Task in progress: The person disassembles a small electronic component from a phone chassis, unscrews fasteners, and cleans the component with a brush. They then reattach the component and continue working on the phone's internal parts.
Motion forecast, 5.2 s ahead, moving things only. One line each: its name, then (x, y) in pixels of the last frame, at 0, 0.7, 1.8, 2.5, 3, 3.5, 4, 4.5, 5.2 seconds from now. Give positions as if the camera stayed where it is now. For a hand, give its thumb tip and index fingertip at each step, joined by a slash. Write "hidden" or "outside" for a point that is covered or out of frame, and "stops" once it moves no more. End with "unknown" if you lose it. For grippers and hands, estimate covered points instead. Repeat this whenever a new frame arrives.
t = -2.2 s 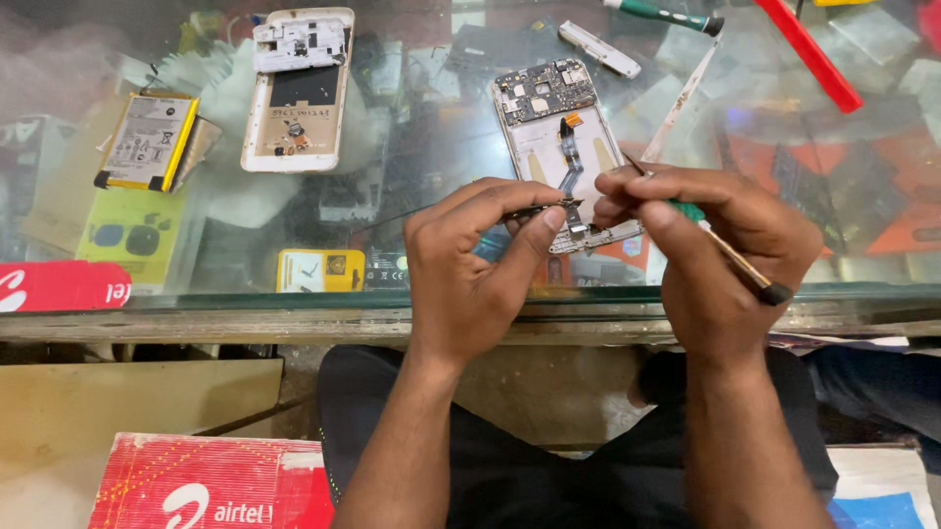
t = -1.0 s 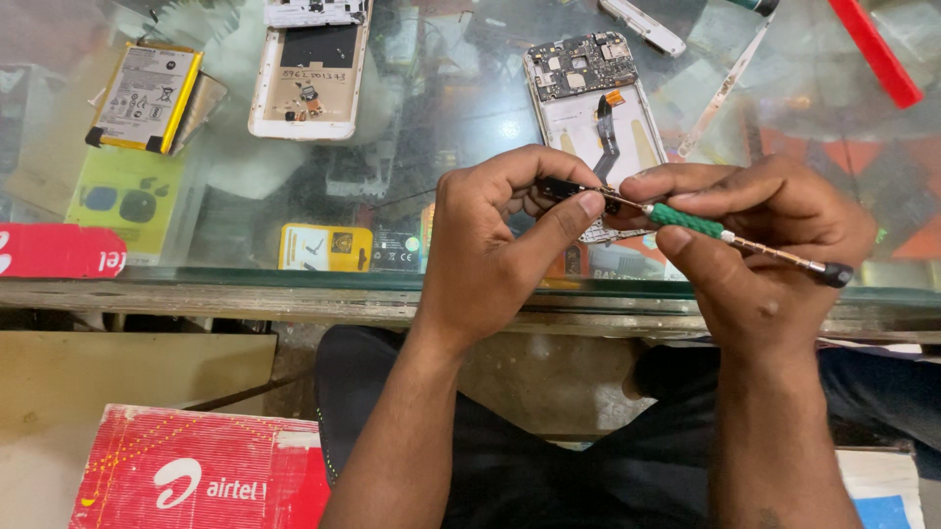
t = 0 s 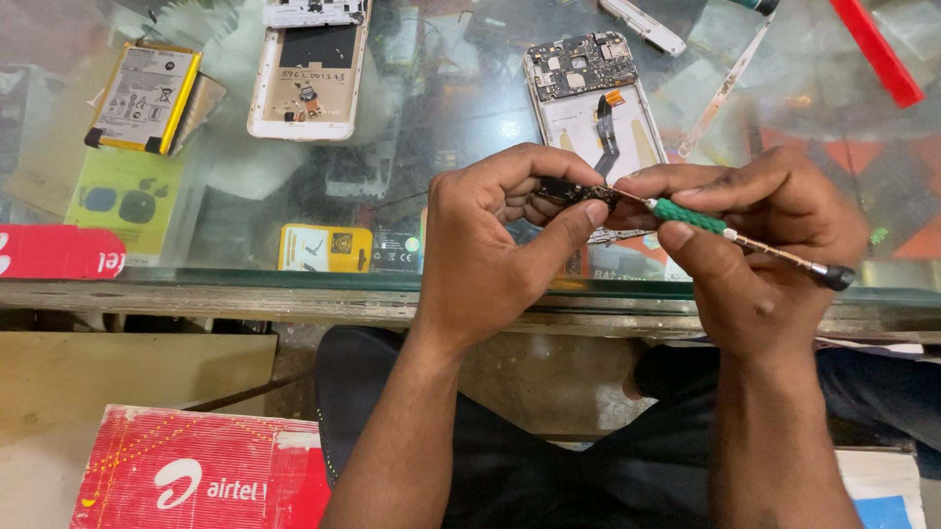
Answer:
green-grip precision screwdriver: (731, 235) (729, 234) (725, 238) (698, 253) (700, 248) (685, 250) (664, 263) (648, 269) (640, 275)
left hand: (599, 204)/(598, 180) (602, 206)/(597, 186) (597, 203)/(598, 182) (589, 197)/(585, 182) (586, 198)/(584, 185) (587, 192)/(594, 175) (580, 187)/(583, 174) (582, 179)/(582, 175) (570, 187)/(573, 190)
right hand: (672, 211)/(698, 199) (671, 209)/(699, 202) (660, 222)/(690, 207) (640, 225)/(674, 214) (635, 225)/(672, 212) (615, 218)/(662, 213) (600, 218)/(655, 220) (593, 220)/(648, 224) (584, 230)/(640, 232)

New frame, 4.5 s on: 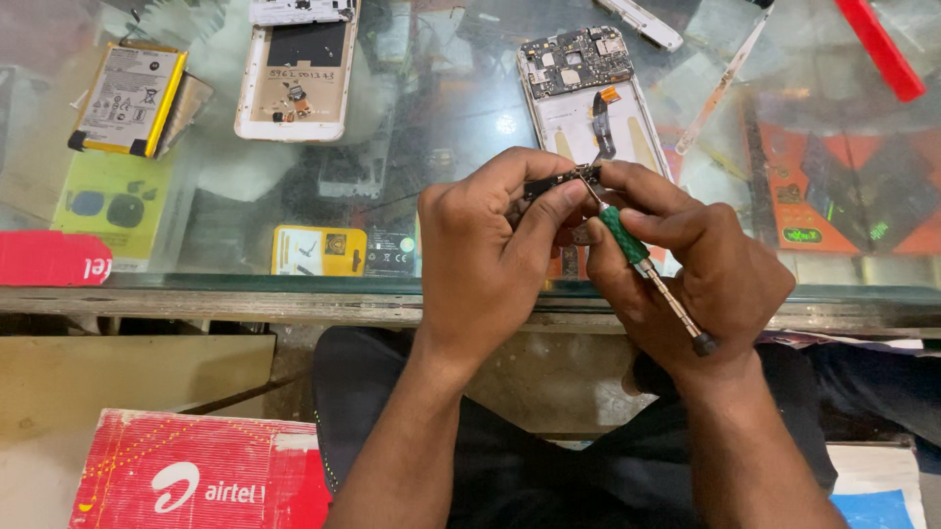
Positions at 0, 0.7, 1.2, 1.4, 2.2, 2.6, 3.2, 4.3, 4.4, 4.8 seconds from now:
green-grip precision screwdriver: (645, 267) (638, 273) (647, 265) (650, 263) (638, 272) (645, 272) (645, 268) (646, 270) (642, 270) (632, 280)
left hand: (578, 177)/(578, 173) (567, 185)/(569, 188) (571, 182)/(579, 167) (573, 182)/(580, 164) (574, 177)/(568, 183) (574, 184)/(581, 178) (572, 181)/(585, 169) (569, 189)/(573, 192) (567, 189)/(571, 199) (559, 195)/(556, 202)
right hand: (590, 218)/(645, 222) (581, 228)/(637, 230) (588, 219)/(641, 217) (588, 217)/(642, 214) (579, 221)/(635, 223) (585, 220)/(647, 223) (586, 222)/(642, 221) (583, 226)/(643, 223) (578, 226)/(640, 222) (573, 236)/(632, 234)

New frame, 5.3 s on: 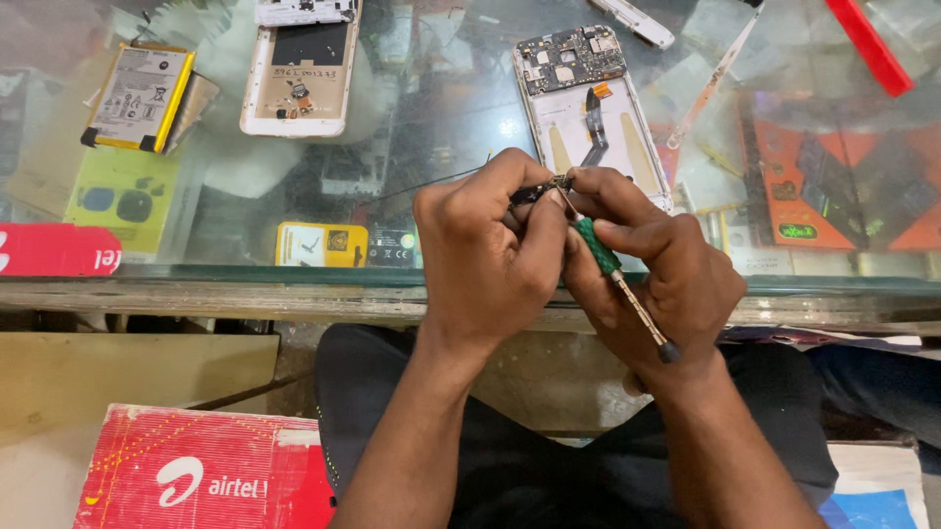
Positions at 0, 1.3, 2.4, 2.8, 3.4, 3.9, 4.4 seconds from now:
small black circuit board: (541, 188) (538, 175) (597, 203) (592, 194) (589, 199) (584, 202) (590, 189)
green-grip precision screwdriver: (617, 276) (668, 259) (699, 223) (717, 212) (710, 217) (707, 223) (689, 237)
left hand: (551, 186)/(548, 199) (542, 187)/(591, 159) (582, 204)/(590, 194) (579, 205)/(595, 166) (586, 211)/(595, 178) (586, 215)/(593, 174) (580, 211)/(583, 138)
right hand: (562, 233)/(618, 228) (633, 228)/(670, 207) (618, 196)/(652, 193) (648, 181)/(674, 175) (648, 183)/(669, 175) (641, 192)/(664, 179) (620, 209)/(640, 203)

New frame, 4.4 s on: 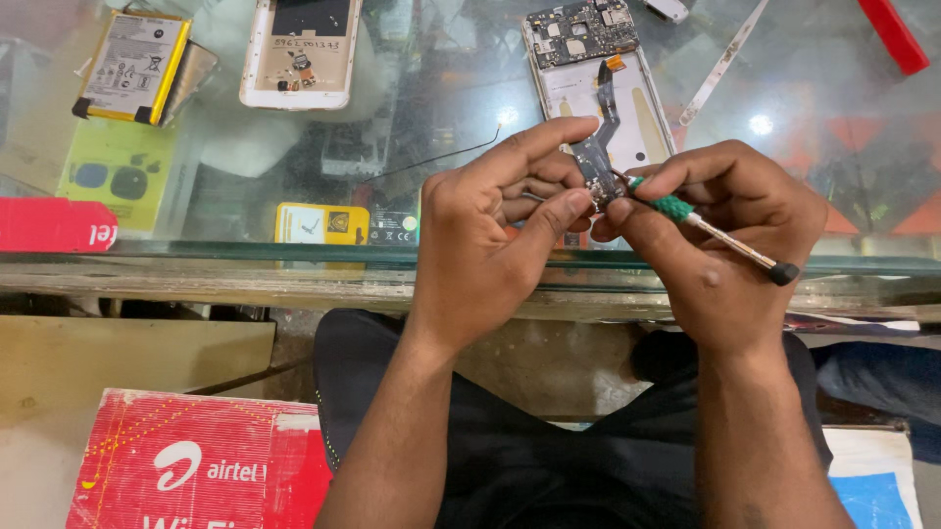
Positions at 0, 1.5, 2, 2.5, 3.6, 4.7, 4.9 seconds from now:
small black circuit board: (597, 170) (585, 150) (591, 158) (580, 157) stops
green-grip precision screwdriver: (695, 220) (720, 199) (710, 221) (699, 222) (695, 229) stops
left hand: (586, 193)/(591, 118) (575, 192)/(588, 110) (585, 193)/(594, 118) (576, 193)/(588, 114) (569, 193)/(582, 117) stops
right hand: (627, 192)/(647, 186) (649, 180)/(670, 175) (641, 189)/(658, 188) (637, 192)/(655, 192) (629, 201)/(644, 199) stops

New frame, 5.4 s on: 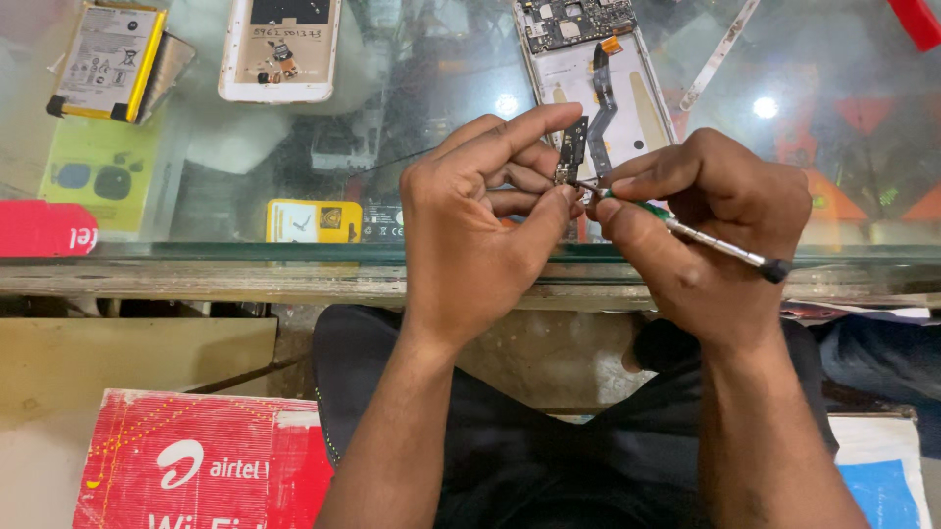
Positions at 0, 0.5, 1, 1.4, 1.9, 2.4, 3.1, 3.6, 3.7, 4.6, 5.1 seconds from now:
small black circuit board: (572, 150) (570, 150) (572, 152) (570, 150) (573, 152) (570, 150) (572, 149) (570, 150) (569, 151) (572, 144) (562, 128)
green-grip precision screwdriver: (673, 225) (689, 220) (684, 222) (693, 220) (682, 223) (678, 224) (686, 223) (673, 226) (698, 227) (733, 221) (759, 84)
left hand: (561, 185)/(577, 105) (561, 186)/(575, 105) (564, 184)/(575, 105) (562, 184)/(576, 104) (562, 186)/(573, 103) (566, 187)/(574, 109) (564, 185)/(573, 104) (559, 188)/(573, 107) (561, 185)/(573, 105) (572, 188)/(564, 103) (569, 170)/(566, 78)
right hand: (618, 200)/(638, 194) (616, 198)/(639, 195) (619, 196)/(639, 191) (619, 195)/(641, 193) (619, 201)/(636, 192) (616, 202)/(637, 194) (613, 198)/(636, 191) (610, 207)/(634, 201) (629, 193)/(650, 182) (680, 196)/(659, 171) (744, 109)/(801, 148)

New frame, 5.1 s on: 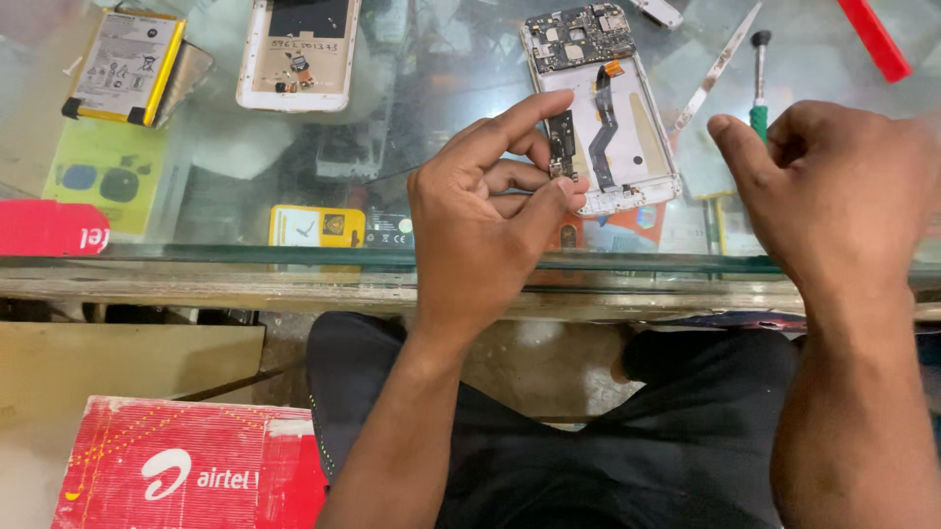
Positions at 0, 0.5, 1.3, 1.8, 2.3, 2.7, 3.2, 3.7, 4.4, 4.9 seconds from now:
red plastic brush: (875, 37) (838, 6) (646, 232) (631, 236) (620, 232) (619, 225) (620, 243) (608, 251) (613, 263) (647, 254)
left hand: (568, 183)/(567, 97) (577, 176)/(563, 82) (549, 177)/(556, 85) (560, 172)/(547, 84) (554, 179)/(549, 100) (554, 181)/(548, 100) (552, 175)/(544, 94) (545, 177)/(542, 97) (550, 177)/(544, 96) (559, 175)/(540, 95)
right hand: (730, 130)/(783, 168) (855, 23)/(869, 18) (674, 295)/(697, 261) (658, 304)/(678, 278) (646, 315)/(668, 280) (652, 315)/(676, 279) (644, 316)/(660, 282) (630, 329)/(643, 293) (632, 325)/(650, 300) (669, 324)/(702, 293)

